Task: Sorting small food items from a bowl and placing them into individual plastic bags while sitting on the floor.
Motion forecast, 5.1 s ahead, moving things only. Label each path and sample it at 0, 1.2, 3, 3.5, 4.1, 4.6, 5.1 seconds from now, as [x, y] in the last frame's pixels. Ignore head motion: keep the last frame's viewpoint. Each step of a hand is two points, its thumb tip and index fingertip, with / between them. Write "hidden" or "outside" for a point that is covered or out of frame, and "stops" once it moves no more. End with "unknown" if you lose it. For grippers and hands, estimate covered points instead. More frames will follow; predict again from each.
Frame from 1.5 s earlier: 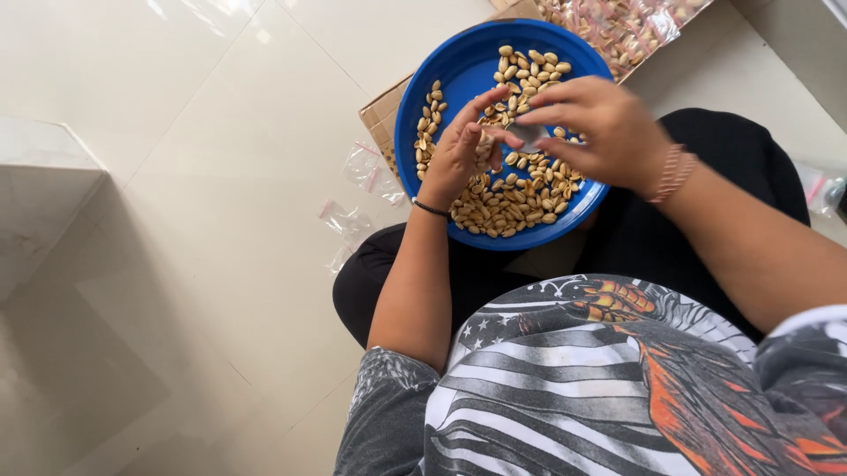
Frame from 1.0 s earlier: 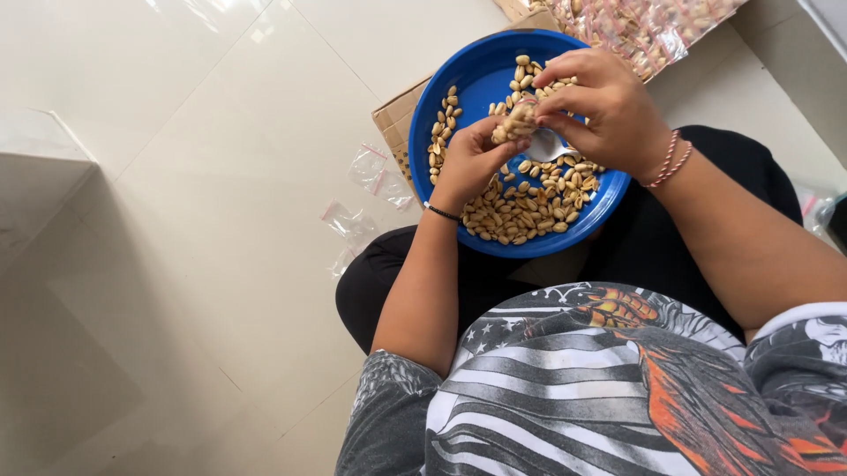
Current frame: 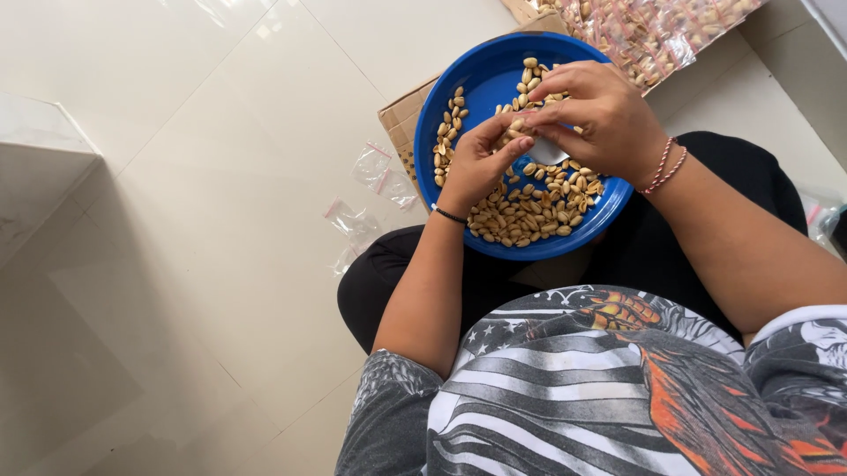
blue bowl of peanuts: [525, 145] [525, 145] [525, 145] [525, 145] [525, 145] [521, 112] [518, 94]
metal spoon: [559, 155] [559, 155] [559, 155] [559, 155] [559, 155] [590, 108] [584, 88]
cardboard box: [400, 123] [400, 123] [400, 123] [400, 123] [400, 123] [400, 123] [396, 90]
left hand: [530, 142]/[530, 122] [520, 133]/[520, 131] [501, 79]/[488, 58] [477, 85]/[473, 66] [367, 108]/[358, 103] [408, 117]/[421, 118] [420, 125]/[401, 118]

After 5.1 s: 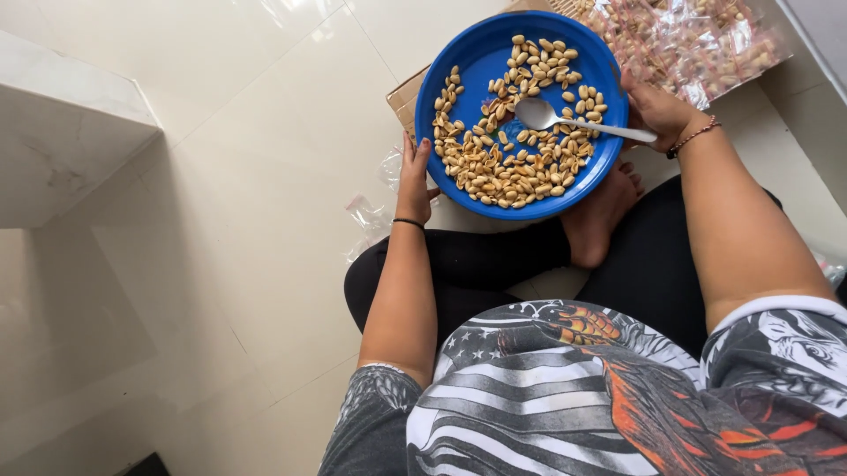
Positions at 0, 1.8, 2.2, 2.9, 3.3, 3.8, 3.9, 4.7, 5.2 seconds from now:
blue bowl of peanuts: [523, 115] [525, 93] stops
metal spoon: [573, 122] hidden hidden hidden hidden hidden hidden [534, 76] [534, 76]
cardboard box: [404, 103] [451, 122] stops
pile of empty clear zip bags: [373, 205] [373, 205] [373, 205] [373, 205] [373, 205] [373, 205] [373, 205] [373, 205] [436, 213]
left hand: [423, 140]/[408, 131] [395, 109]/[351, 103] [359, 157]/[382, 139] [302, 309]/[351, 262] [324, 281]/[328, 258] [346, 237]/[353, 220] [339, 243]/[346, 224] [387, 205]/[360, 199] [427, 218]/[411, 223]

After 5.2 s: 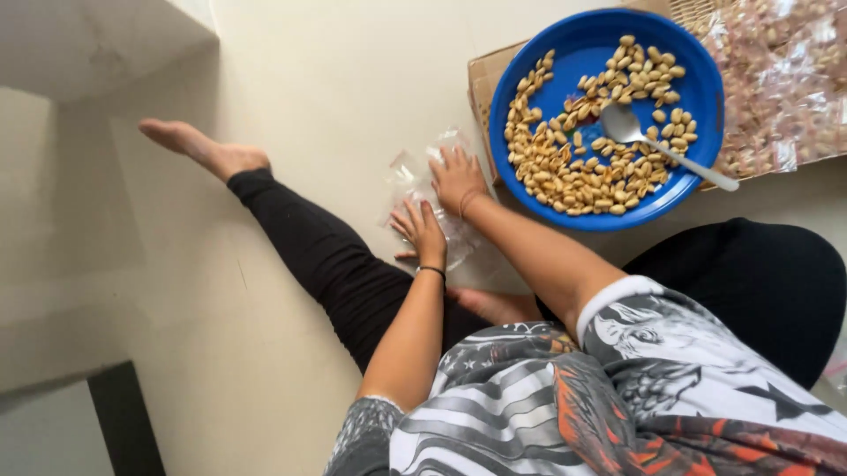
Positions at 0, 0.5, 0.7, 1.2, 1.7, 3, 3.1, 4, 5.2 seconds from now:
blue bowl of peanuts: [606, 119] [606, 119] [597, 128] [608, 164] [592, 187] [582, 167] stops
metal spoon: [656, 145] [656, 145] [744, 165] [779, 204] [720, 225] [672, 227] stops
small clear zip bag: hidden hidden hidden hidden hidden hidden hidden [485, 109] [640, 171]
cardboard box: [487, 82] [487, 82] [497, 62] [718, 39] [686, 77] [480, 116] [482, 103] stops
pile of empty clear zip bags: [434, 198] [496, 208] stops
left hand: [423, 198]/[405, 196] [423, 92]/[407, 67] [463, 28]/[465, 30] [530, 49]/[522, 61] [528, 84]/[525, 80] [456, 68]/[451, 61] [426, 107]/[396, 90] [477, 121]/[460, 85] [640, 176]/[632, 180]
right hand: [432, 181]/[429, 163] [682, 145]/[671, 113] [801, 68]/[695, 89] [745, 123]/[685, 155] [701, 166]/[711, 157] [687, 181]/[694, 172] [691, 179]/[697, 169] [742, 131]/[739, 128] [641, 181]/[649, 191]

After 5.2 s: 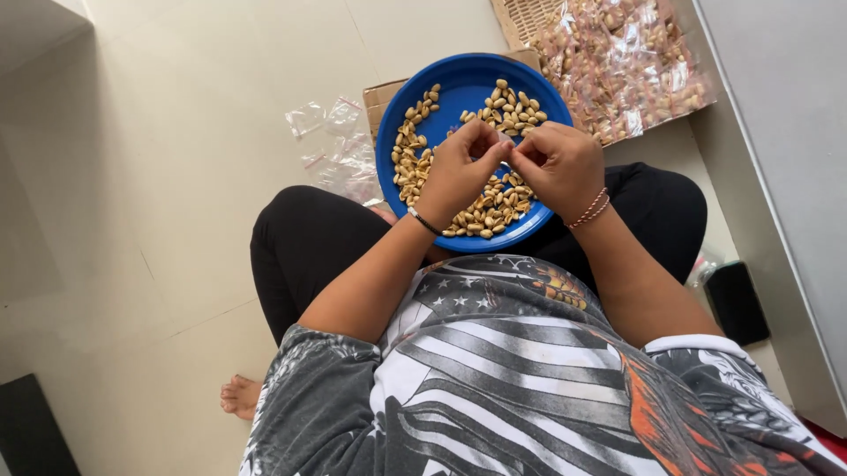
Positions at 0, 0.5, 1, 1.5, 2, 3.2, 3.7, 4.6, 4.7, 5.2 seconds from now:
metal spoon: [506, 166] [506, 166] [506, 166] [506, 166] [500, 168] [469, 142] [502, 112] [441, 93] [447, 90] [505, 142]
small clear zip bag: [507, 141] [492, 146] [477, 145] [484, 149] [412, 133] [409, 118] [412, 123] [427, 131] stops
left hand: [507, 145]/[502, 150] [485, 159]/[484, 165] [494, 158]/[489, 123] [502, 161]/[492, 124] [430, 142]/[414, 117] [429, 129]/[407, 88] [426, 132]/[408, 98] [440, 143]/[428, 106] stops
right hand: [510, 151]/[517, 159] [509, 147]/[508, 150] [503, 156]/[486, 146] [497, 163]/[495, 141] [536, 193]/[547, 183] [527, 116]/[513, 124] [589, 86]/[567, 91] [512, 78]/[512, 78] [521, 78]/[522, 81] [548, 112]/[543, 121]

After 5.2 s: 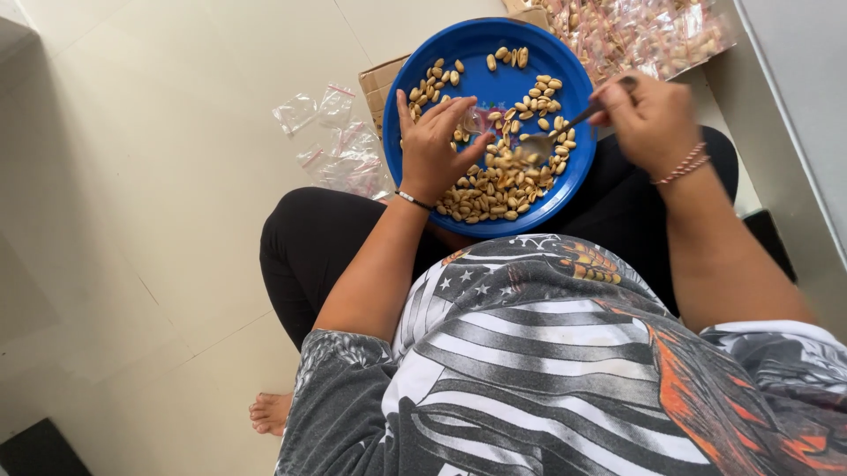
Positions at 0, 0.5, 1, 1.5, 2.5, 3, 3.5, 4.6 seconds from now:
metal spoon: [572, 124] [592, 86] [550, 85] [561, 100] [575, 69] [571, 120] [681, 115] [681, 115]
small clear zip bag: [475, 120] [471, 119] [471, 121] [471, 118] [465, 119] [468, 123] [485, 127] [534, 123]
left hand: [488, 132]/[473, 100] [484, 132]/[464, 98] [485, 130]/[466, 98] [485, 129]/[471, 94] [479, 126]/[464, 100] [484, 132]/[469, 102] [500, 134]/[492, 109] [562, 135]/[550, 106]
right hand: [604, 87]/[598, 96] [657, 50]/[635, 60] [585, 69]/[587, 65] [604, 77]/[592, 82] [631, 65]/[624, 60] [623, 120]/[621, 108] [500, 119]/[495, 118] [556, 102]/[551, 101]

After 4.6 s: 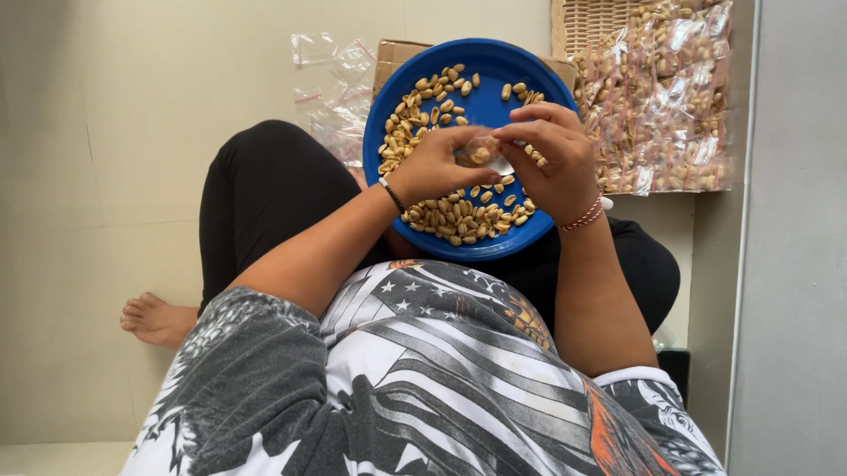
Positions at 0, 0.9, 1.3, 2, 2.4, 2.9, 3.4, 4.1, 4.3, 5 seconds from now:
metal spoon: [510, 169] [510, 169] [510, 169] [510, 169] [510, 169] [539, 168] [538, 148] [495, 116] [494, 148] [536, 140]
small clear zip bag: [478, 151] [468, 153] [464, 149] [462, 148] [457, 139] [435, 121] [423, 106] [404, 111] [404, 114] [447, 139]
left hand: [499, 176]/[500, 143] [487, 172]/[489, 160] [493, 163]/[477, 152] [483, 163]/[485, 140] [485, 151]/[473, 146] [471, 128]/[450, 127] [455, 105]/[434, 108] [434, 110]/[414, 108] [432, 112]/[417, 108] [440, 129]/[452, 126]
right hand: [504, 140]/[497, 135] [484, 158]/[460, 134] [488, 158]/[480, 124] [467, 175]/[457, 116] [489, 157]/[489, 114] [587, 193]/[600, 178] [590, 134]/[595, 133] [539, 110]/[534, 108] [551, 133]/[545, 131] [605, 119]/[603, 119]

